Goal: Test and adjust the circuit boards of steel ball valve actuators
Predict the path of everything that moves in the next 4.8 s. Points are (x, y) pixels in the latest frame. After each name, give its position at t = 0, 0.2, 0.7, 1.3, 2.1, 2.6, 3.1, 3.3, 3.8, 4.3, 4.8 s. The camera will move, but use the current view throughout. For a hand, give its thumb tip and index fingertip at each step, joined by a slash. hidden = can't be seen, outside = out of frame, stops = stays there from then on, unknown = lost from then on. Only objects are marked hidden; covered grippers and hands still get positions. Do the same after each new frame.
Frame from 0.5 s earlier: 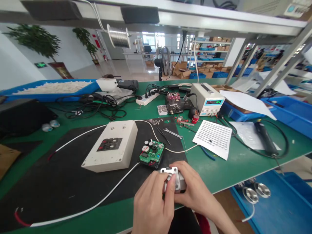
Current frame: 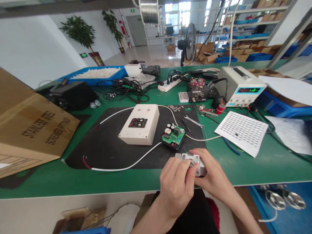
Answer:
steel ball valve: (194, 165) (195, 166) (195, 165) (194, 164) (191, 163) (199, 165) (198, 165) (199, 165) (199, 165) (197, 163) (190, 151)
black actuator with green circuit board and white cable: (173, 137) (173, 137) (173, 137) (173, 137) (173, 132) (190, 155) (188, 156) (189, 157) (192, 157) (192, 143) (189, 124)
left hand: (192, 167)/(194, 168) (193, 168)/(194, 169) (193, 168)/(196, 162) (194, 163)/(195, 162) (172, 148)/(180, 117) (197, 185)/(204, 138) (192, 181)/(204, 139) (191, 183)/(206, 142) (197, 174)/(206, 138) (200, 169)/(199, 134) (195, 139)/(191, 118)
right hand: (191, 172)/(190, 154) (191, 172)/(191, 154) (191, 172)/(191, 154) (190, 172)/(191, 154) (187, 176)/(195, 153) (189, 176)/(195, 153) (190, 178)/(196, 154) (190, 177)/(196, 154) (191, 173)/(195, 154) (189, 171)/(200, 148) (191, 161)/(200, 141)

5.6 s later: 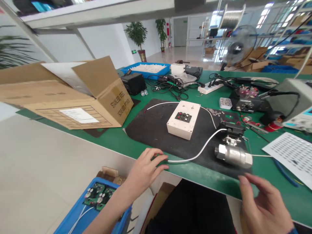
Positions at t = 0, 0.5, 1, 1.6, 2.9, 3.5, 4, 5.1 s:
left hand: (166, 165)/(168, 158) (158, 153)/(162, 155) (180, 109)/(184, 109) (178, 110)/(181, 109) (178, 116)/(180, 116) (177, 116)/(180, 115) (175, 114)/(177, 115) (179, 111)/(180, 105)

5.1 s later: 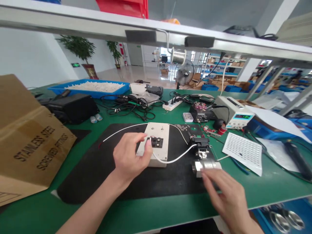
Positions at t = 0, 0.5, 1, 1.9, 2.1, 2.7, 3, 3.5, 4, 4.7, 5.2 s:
steel ball valve: (206, 167) (209, 169) (229, 193) (228, 188) (227, 188) (226, 192) (227, 193) (228, 194) (227, 187) (228, 190) (230, 194)
black actuator with green circuit board and white cable: (199, 142) (204, 143) (215, 181) (211, 173) (211, 170) (217, 175) (217, 176) (217, 178) (216, 176) (217, 178) (219, 184)
left hand: (151, 143)/(151, 136) (207, 148)/(207, 139) (222, 207)/(235, 188) (237, 209)/(220, 150) (236, 201)/(217, 147) (236, 170)/(236, 163) (237, 172)/(238, 169) (235, 172)/(236, 174) (237, 172)/(239, 181) (237, 172)/(241, 176) (240, 179)/(242, 177)
right hand: (202, 178)/(198, 171) (204, 176)/(209, 159) (217, 197)/(218, 174) (215, 197)/(220, 171) (214, 195)/(221, 171) (214, 192)/(220, 173) (214, 193)/(220, 173) (214, 194)/(220, 173) (216, 194)/(219, 172) (214, 193)/(217, 171) (220, 193)/(219, 172)

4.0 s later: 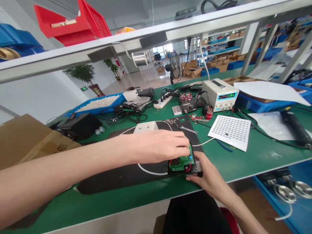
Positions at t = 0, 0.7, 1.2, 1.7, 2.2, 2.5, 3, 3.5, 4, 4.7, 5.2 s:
black actuator with green circuit board and white cable: (181, 160) (183, 161) (185, 166) (185, 168) (185, 167) (183, 160) (187, 173) (187, 173) stops
left hand: (180, 153)/(186, 160) (180, 153)/(187, 156) (183, 159)/(190, 156) (182, 158)/(188, 161) (182, 156)/(189, 160) (181, 173)/(183, 135) (190, 202)/(185, 157) (187, 186)/(188, 164) (183, 168)/(187, 175) (184, 170)/(192, 176) (181, 170)/(191, 174)
right hand: (190, 175)/(190, 156) (190, 174)/(190, 155) (196, 174)/(190, 155) (198, 176)/(191, 157) (197, 175)/(191, 157) (192, 173)/(191, 155) (201, 176)/(191, 159) (199, 173)/(191, 158) (198, 172)/(191, 158) (203, 177)/(191, 158) (201, 175)/(191, 159)

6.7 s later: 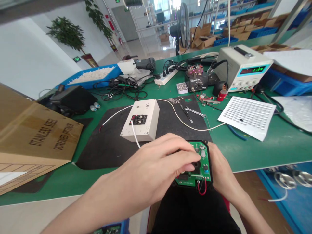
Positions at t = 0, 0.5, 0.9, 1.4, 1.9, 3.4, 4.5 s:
black actuator with green circuit board and white cable: (194, 164) (194, 164) (194, 164) (194, 164) (192, 162) (175, 127) (176, 128)
left hand: (187, 167)/(202, 162) (184, 164)/(202, 161) (184, 163)/(200, 161) (184, 164)/(202, 161) (197, 194)/(196, 154) (173, 137)/(166, 117) (175, 142)/(167, 121)
right hand: (206, 164)/(199, 146) (202, 160)/(198, 146) (201, 160)/(199, 145) (203, 161)/(198, 146) (205, 162)/(198, 145) (173, 156)/(188, 143) (174, 158)/(189, 145)

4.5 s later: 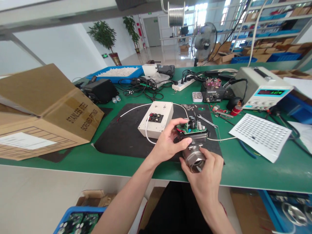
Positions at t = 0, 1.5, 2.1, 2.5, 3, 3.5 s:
steel ball valve: (195, 158) (212, 162) (203, 154) (194, 157) (194, 155) (194, 154)
black actuator with green circuit board and white cable: (192, 131) (202, 141) (203, 131) (197, 130) (190, 129) (191, 130)
left hand: (191, 142)/(187, 123) (207, 163)/(199, 123) (208, 145)/(191, 118) unknown
right hand: (185, 157)/(202, 148) (199, 162)/(207, 145) (197, 161)/(209, 145) (192, 165)/(202, 146) (193, 164)/(204, 144) (190, 164)/(203, 145)

